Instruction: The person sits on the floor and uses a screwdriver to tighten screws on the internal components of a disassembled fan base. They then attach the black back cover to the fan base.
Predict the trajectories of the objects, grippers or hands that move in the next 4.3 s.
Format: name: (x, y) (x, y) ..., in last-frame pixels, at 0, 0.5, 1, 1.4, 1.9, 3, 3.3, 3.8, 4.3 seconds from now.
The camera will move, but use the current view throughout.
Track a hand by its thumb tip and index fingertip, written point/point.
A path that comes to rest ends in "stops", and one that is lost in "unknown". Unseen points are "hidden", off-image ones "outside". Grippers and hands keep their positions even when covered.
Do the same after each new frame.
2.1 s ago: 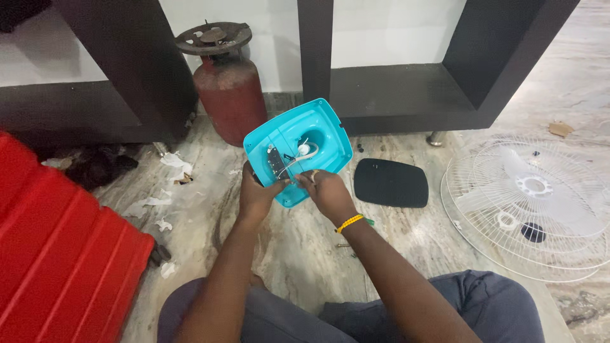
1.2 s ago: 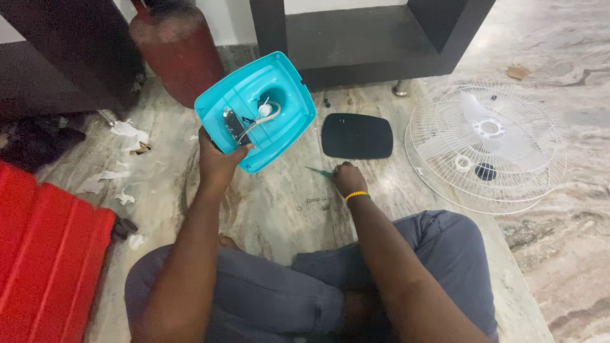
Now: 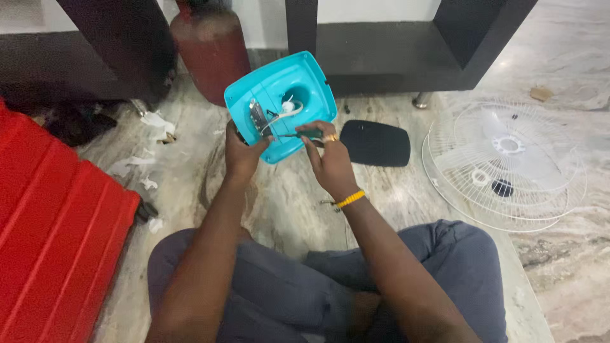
right hand: (304, 139)/(306, 127) (290, 147)/(288, 133) (309, 148)/(312, 136) (305, 152)/(304, 141) (303, 154)/(300, 144) (301, 153)/(308, 142) (301, 152)/(309, 141) (299, 152)/(307, 141) (297, 154)/(302, 143)

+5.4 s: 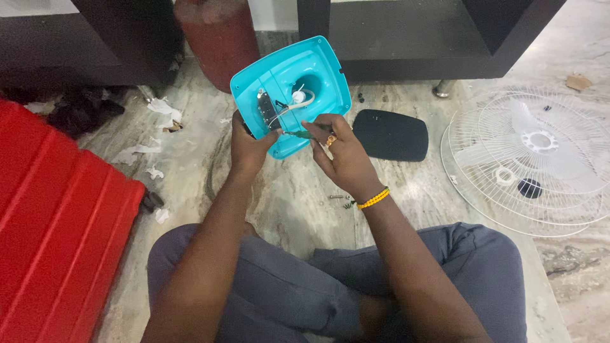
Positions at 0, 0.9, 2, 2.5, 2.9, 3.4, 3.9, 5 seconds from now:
right hand: (311, 147)/(303, 124) (309, 147)/(306, 135) (301, 155)/(300, 141) (303, 152)/(300, 139) (302, 157)/(295, 142) (301, 152)/(298, 139) (300, 154)/(300, 142) (303, 152)/(305, 140)

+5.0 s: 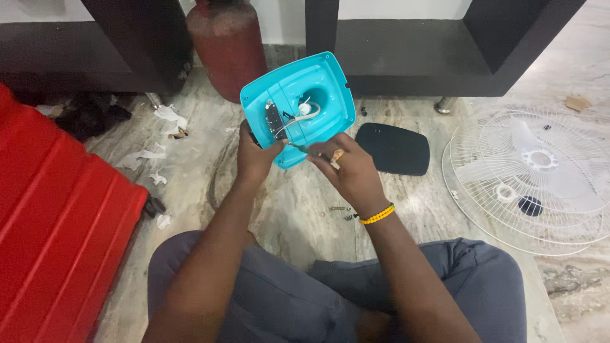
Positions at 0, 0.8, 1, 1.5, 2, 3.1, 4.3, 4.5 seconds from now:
right hand: (310, 163)/(312, 151) (312, 160)/(315, 150) (306, 167)/(306, 156) (312, 162)/(315, 151) (321, 159)/(326, 147) (319, 159)/(323, 147) (311, 163)/(315, 150) (308, 165)/(318, 154)

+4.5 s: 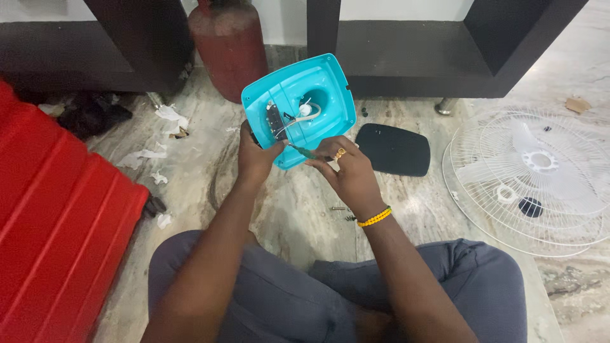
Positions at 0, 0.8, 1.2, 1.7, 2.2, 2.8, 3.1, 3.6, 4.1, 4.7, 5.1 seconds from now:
left hand: (286, 141)/(261, 117) (287, 143)/(263, 118) (285, 143)/(259, 119) (294, 149)/(277, 124) (296, 146)/(282, 125) (294, 146)/(280, 127) (293, 143)/(280, 124) (294, 142)/(281, 124) (294, 143)/(279, 125) (290, 144)/(276, 131) (288, 143)/(275, 129)
right hand: (308, 165)/(318, 154) (312, 161)/(316, 150) (313, 161)/(321, 151) (322, 159)/(320, 152) (313, 169)/(316, 162) (319, 164)/(316, 158) (318, 170)/(315, 159) (319, 166)/(317, 156) (319, 165)/(318, 159) (315, 163)/(316, 159) (307, 169)/(310, 167)

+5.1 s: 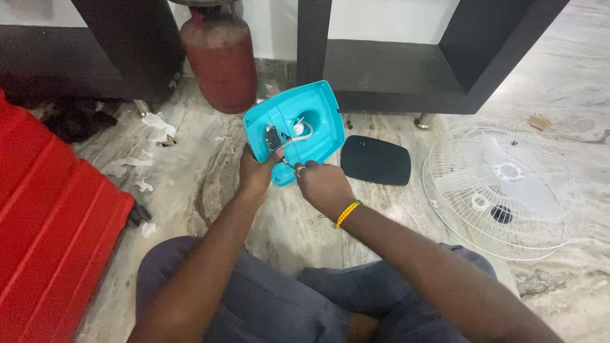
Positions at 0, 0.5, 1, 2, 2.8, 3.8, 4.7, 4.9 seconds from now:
turquoise table fan body: (294, 129) (297, 134) (299, 134) (296, 134) (288, 126) (300, 156) (273, 174) (282, 173)
green-handled screwdriver: (292, 166) (294, 170) (298, 170) (300, 171) (325, 189) (355, 178) (338, 186) (365, 182)
left hand: (282, 152)/(269, 138) (286, 156)/(270, 141) (287, 156)/(270, 138) (286, 157)/(269, 141) (280, 151)/(262, 136) (281, 170)/(269, 153) (260, 182)/(220, 158) (271, 181)/(239, 135)
right hand: (300, 176)/(303, 175) (301, 175)/(303, 177) (305, 173)/(312, 180) (305, 173)/(306, 180) (327, 177)/(322, 173) (333, 175)/(339, 170) (335, 186)/(327, 175) (360, 195)/(360, 184)

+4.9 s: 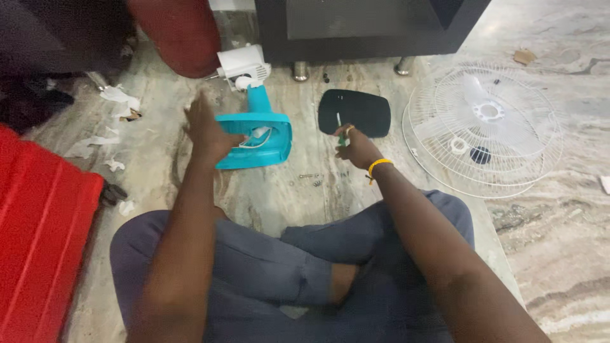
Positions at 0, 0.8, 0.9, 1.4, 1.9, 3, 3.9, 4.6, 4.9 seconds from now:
turquoise table fan body: (254, 136) (254, 136) (254, 136) (254, 136) (254, 136) (254, 136) (254, 136) (254, 136) (205, 136)
green-handled screwdriver: (341, 134) (337, 147) (336, 147) (330, 151) (335, 153) (335, 153) (335, 153) (335, 153) hidden
black vented base cover: (355, 113) (355, 113) (355, 113) (355, 113) (355, 113) (351, 115) (356, 91) (291, 109) (269, 124)
left hand: (242, 141)/(200, 94) (322, 157)/(324, 147) (321, 157)/(322, 147) (316, 155)/(317, 150) (312, 159)/(315, 150) (325, 119)/(321, 127) (336, 90)/(332, 77) (204, 117)/(181, 89) (204, 148)/(199, 128)
right hand: (337, 149)/(336, 137) (349, 150)/(345, 144) (347, 147)/(342, 143) (342, 147)/(338, 147) (366, 153)/(362, 138) (373, 129)/(384, 125) (391, 106)/(394, 94) (332, 108)/(326, 101) (306, 115)/(299, 115)

